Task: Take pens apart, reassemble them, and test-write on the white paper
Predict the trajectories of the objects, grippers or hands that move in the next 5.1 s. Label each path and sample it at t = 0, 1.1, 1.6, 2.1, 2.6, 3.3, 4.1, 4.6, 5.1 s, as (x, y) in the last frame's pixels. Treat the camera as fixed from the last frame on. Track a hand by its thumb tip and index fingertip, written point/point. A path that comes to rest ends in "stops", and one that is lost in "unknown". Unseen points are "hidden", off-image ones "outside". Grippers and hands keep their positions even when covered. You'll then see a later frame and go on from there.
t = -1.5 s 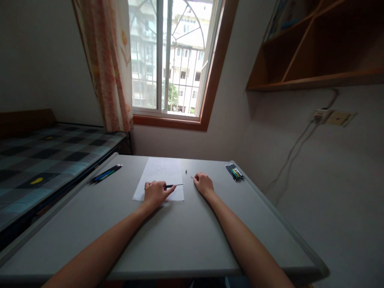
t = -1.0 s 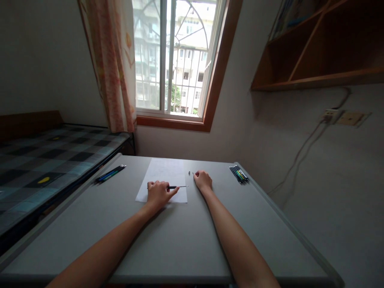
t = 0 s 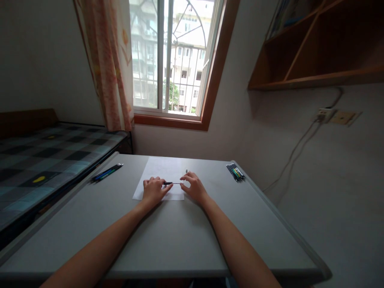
thin ink refill: (176, 183) (191, 169) (201, 174) (197, 175) (195, 174) stops
left hand: (172, 184)/(166, 186) (170, 182)/(164, 184) (171, 183)/(166, 186) (171, 184)/(166, 187) (171, 184)/(165, 187) (171, 184)/(166, 187) (171, 184)/(166, 187) (169, 184)/(167, 184) (169, 185)/(172, 180)
right hand: (182, 183)/(180, 181) (198, 172)/(198, 173) (205, 176)/(204, 177) (199, 179)/(198, 177) (196, 180)/(192, 180) (193, 180)/(192, 178) (192, 181)/(192, 177) (192, 180)/(192, 174) (178, 185)/(176, 182)

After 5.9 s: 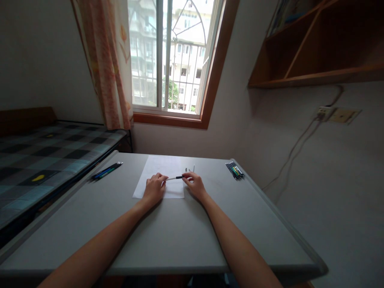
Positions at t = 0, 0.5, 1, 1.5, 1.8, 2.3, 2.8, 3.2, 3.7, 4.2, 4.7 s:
translucent pen barrel with black top: (166, 179) (166, 179) (166, 180) (166, 181) (166, 181) (166, 181) (170, 182) (172, 182) (179, 177) stops
black pen grip sleeve: (179, 177) (198, 170) stops
right hand: (183, 178)/(182, 176) (200, 172)/(201, 169) (203, 173)/(201, 172) (202, 174)/(199, 169) (202, 174)/(198, 167) (198, 172)/(196, 167) (179, 182)/(177, 183) (178, 182)/(177, 183) (188, 172)/(187, 171) (193, 171)/(192, 167) (193, 171)/(192, 167)

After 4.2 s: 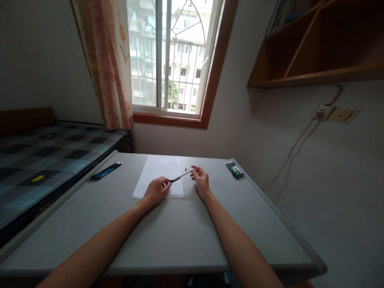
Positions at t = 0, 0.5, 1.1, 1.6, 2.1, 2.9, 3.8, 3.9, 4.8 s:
translucent pen barrel with black top: (181, 176) (181, 175) (177, 172) (171, 174) (170, 174) (166, 176) stops
left hand: (171, 184)/(172, 185) (169, 183)/(170, 184) (166, 175)/(167, 174) (166, 173)/(164, 164) (165, 172)/(163, 166) (164, 173)/(165, 164) (165, 173)/(163, 167) stops
right hand: (192, 170)/(191, 167) (192, 170)/(192, 167) (191, 171)/(192, 171) (180, 183)/(180, 180) (180, 184)/(178, 182) (180, 185)/(178, 184) (181, 186)/(177, 182) (182, 185)/(178, 182) (179, 187)/(177, 186)

